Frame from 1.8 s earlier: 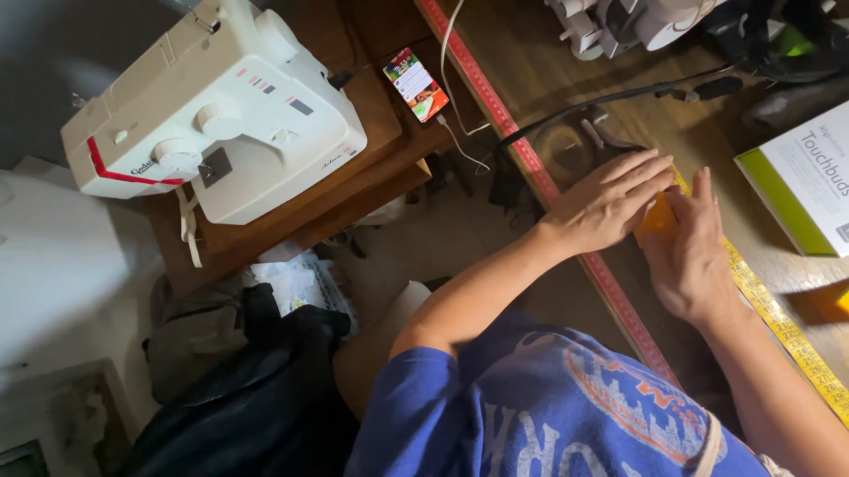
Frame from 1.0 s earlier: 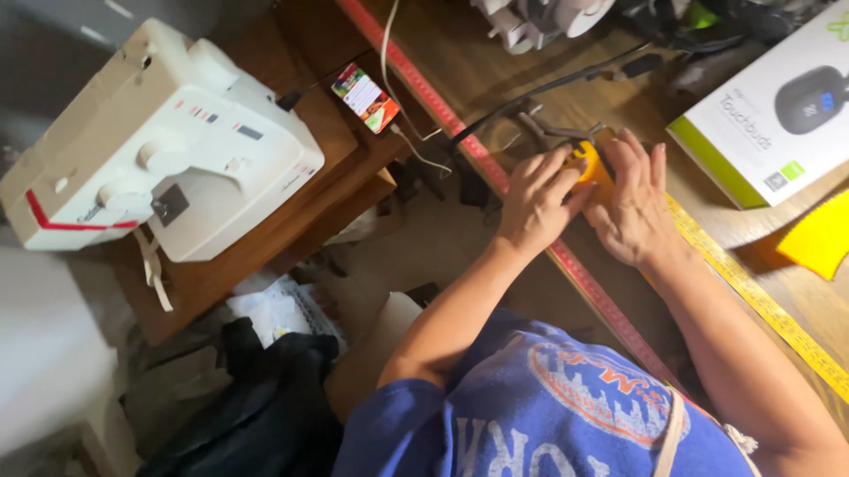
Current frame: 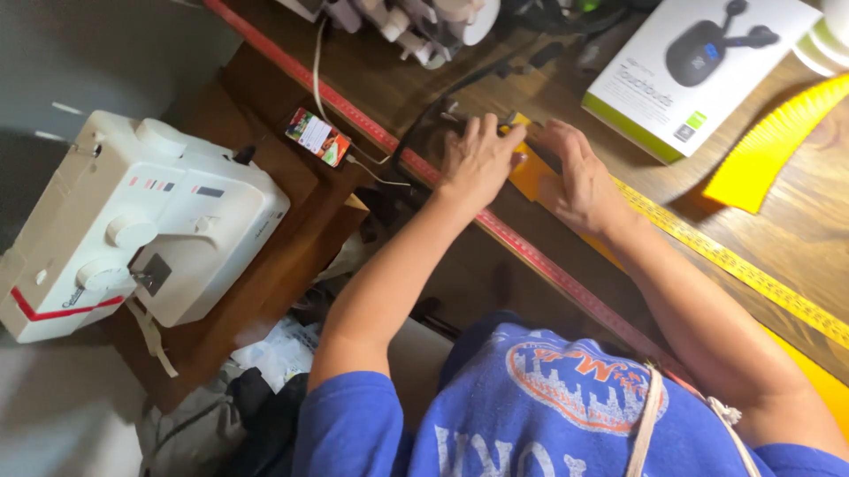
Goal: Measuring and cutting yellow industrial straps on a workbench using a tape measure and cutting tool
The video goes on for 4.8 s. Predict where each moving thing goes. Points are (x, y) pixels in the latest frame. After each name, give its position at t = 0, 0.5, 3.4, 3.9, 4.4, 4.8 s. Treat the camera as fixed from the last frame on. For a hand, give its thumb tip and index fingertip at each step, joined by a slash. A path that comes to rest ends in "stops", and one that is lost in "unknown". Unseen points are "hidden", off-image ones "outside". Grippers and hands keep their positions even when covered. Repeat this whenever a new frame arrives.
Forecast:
long flat yellow strap: (597, 246) outside outside outside outside outside
right hand: (552, 182)/(542, 134) (776, 332)/(789, 308) outside outside outside outside

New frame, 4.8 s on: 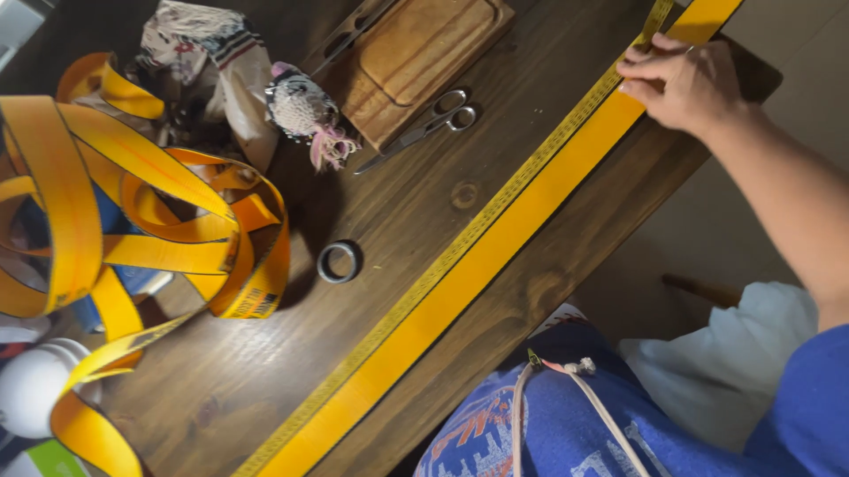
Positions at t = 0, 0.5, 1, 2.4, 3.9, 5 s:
long flat yellow strap: (431, 318) (458, 312) (495, 284) (501, 284) (465, 299) (432, 309)
left hand: (453, 378)/(418, 318) (696, 155)/(624, 101) (697, 147)/(630, 95) (644, 130)/(613, 104) (644, 143)/(654, 122) (627, 136)/(622, 131)
right hand: (625, 86)/(622, 68) (630, 102)/(621, 86) (667, 62)/outside (710, 42)/(723, 11) (700, 85)/(677, 64) (592, 56)/(588, 12)

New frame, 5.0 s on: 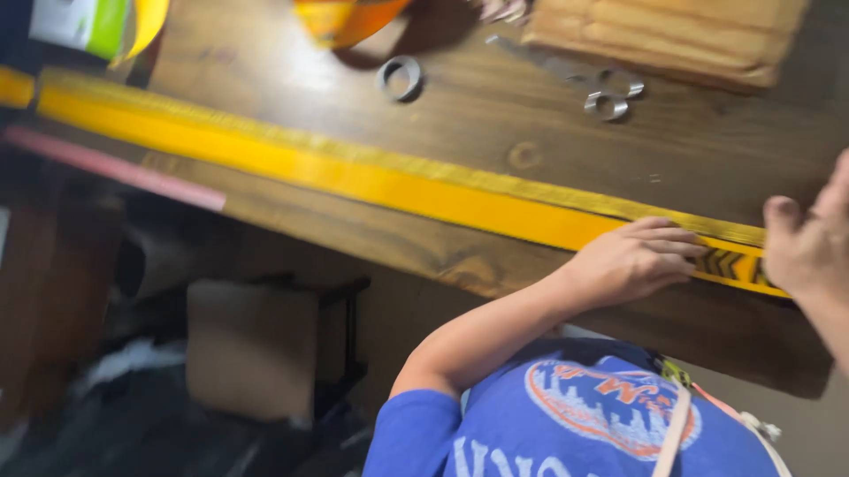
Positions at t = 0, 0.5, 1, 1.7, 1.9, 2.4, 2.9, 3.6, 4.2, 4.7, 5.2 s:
long flat yellow strap: (418, 189) (421, 191) (416, 189) (412, 195) (422, 187) (422, 202) (417, 199) (424, 199) (431, 194) (433, 194) (438, 192)
metal ring: (399, 78) (399, 78) (399, 78) (441, 106) (774, 207) (679, 275) (707, 281) (716, 278) (720, 292) (723, 289) (748, 281)
left hand: (690, 279)/(694, 272) (692, 282)/(693, 278) (704, 276)/(696, 275) (682, 287)/(708, 277) (687, 281)/(721, 262) (667, 235)/(696, 199) (673, 267)/(700, 237) (688, 263)/(701, 244) (681, 274)/(709, 245) (696, 265)/(700, 255) (677, 266)/(689, 225)
right hand: (776, 199)/(838, 167) (739, 228)/(761, 167) (686, 182)/(696, 156) (452, 110)/(458, 101) (820, 222)/(821, 209) (682, 301)/(695, 292) (711, 304)/(739, 288) (689, 302)/(709, 289) (711, 302)/(714, 290) (694, 294)/(697, 291) (711, 275)/(726, 248)

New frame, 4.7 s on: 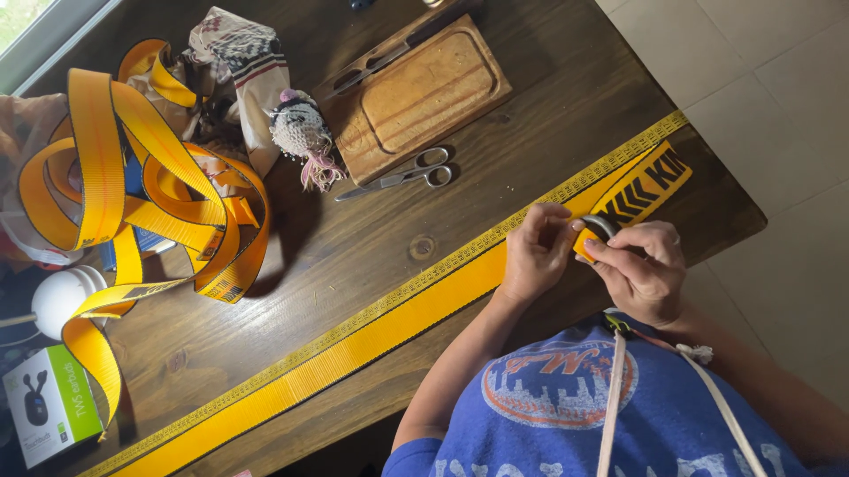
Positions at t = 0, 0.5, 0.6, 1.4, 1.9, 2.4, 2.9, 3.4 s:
metal ring: (598, 231) (600, 217) (610, 211) (679, 173) (687, 165) (679, 159) (672, 153) (674, 147)
left hand: (578, 222)/(573, 215) (573, 230)/(554, 198) (571, 232)/(552, 196) (553, 232)/(546, 236) (584, 220)/(561, 243) (568, 221)/(563, 236) (575, 214)/(552, 236) (567, 221)/(551, 202)
right hand: (590, 246)/(587, 245) (585, 226)/(562, 213) (582, 216)/(556, 214) (665, 199)/(637, 172) (678, 192)/(637, 154) (660, 142)/(671, 144) (671, 135)/(689, 136) (625, 232)/(628, 159)

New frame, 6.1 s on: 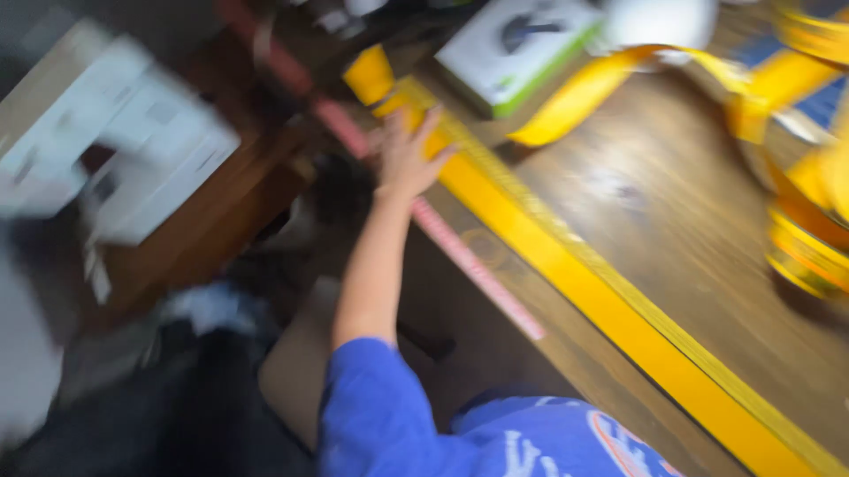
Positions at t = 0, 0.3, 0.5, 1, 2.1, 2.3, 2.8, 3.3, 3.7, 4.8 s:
long flat yellow strap: (683, 378) (666, 363) (734, 446) outside outside outside outside outside outside outside
left hand: (457, 143)/(436, 104) (457, 149)/(445, 118) (510, 179)/(512, 147) outside outside outside outside outside outside outside

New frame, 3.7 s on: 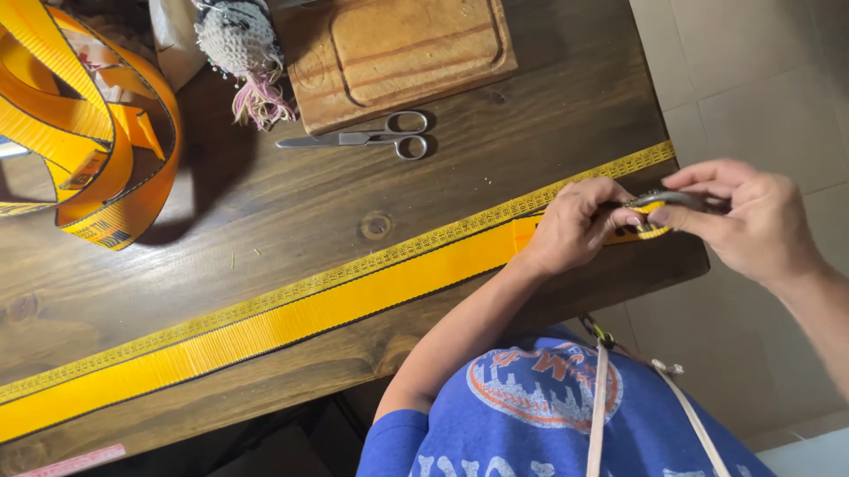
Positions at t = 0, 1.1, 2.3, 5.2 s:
long flat yellow strap: (305, 318) (307, 312) (358, 268) (39, 458)
metal ring: (671, 201) (664, 203) (669, 202) outside
left hand: (639, 218)/(631, 210) (638, 208)/(622, 197) (641, 203)/(617, 216) outside
right hand: (657, 213)/(663, 187) (677, 178)/(678, 198) (651, 207)/(643, 219) outside

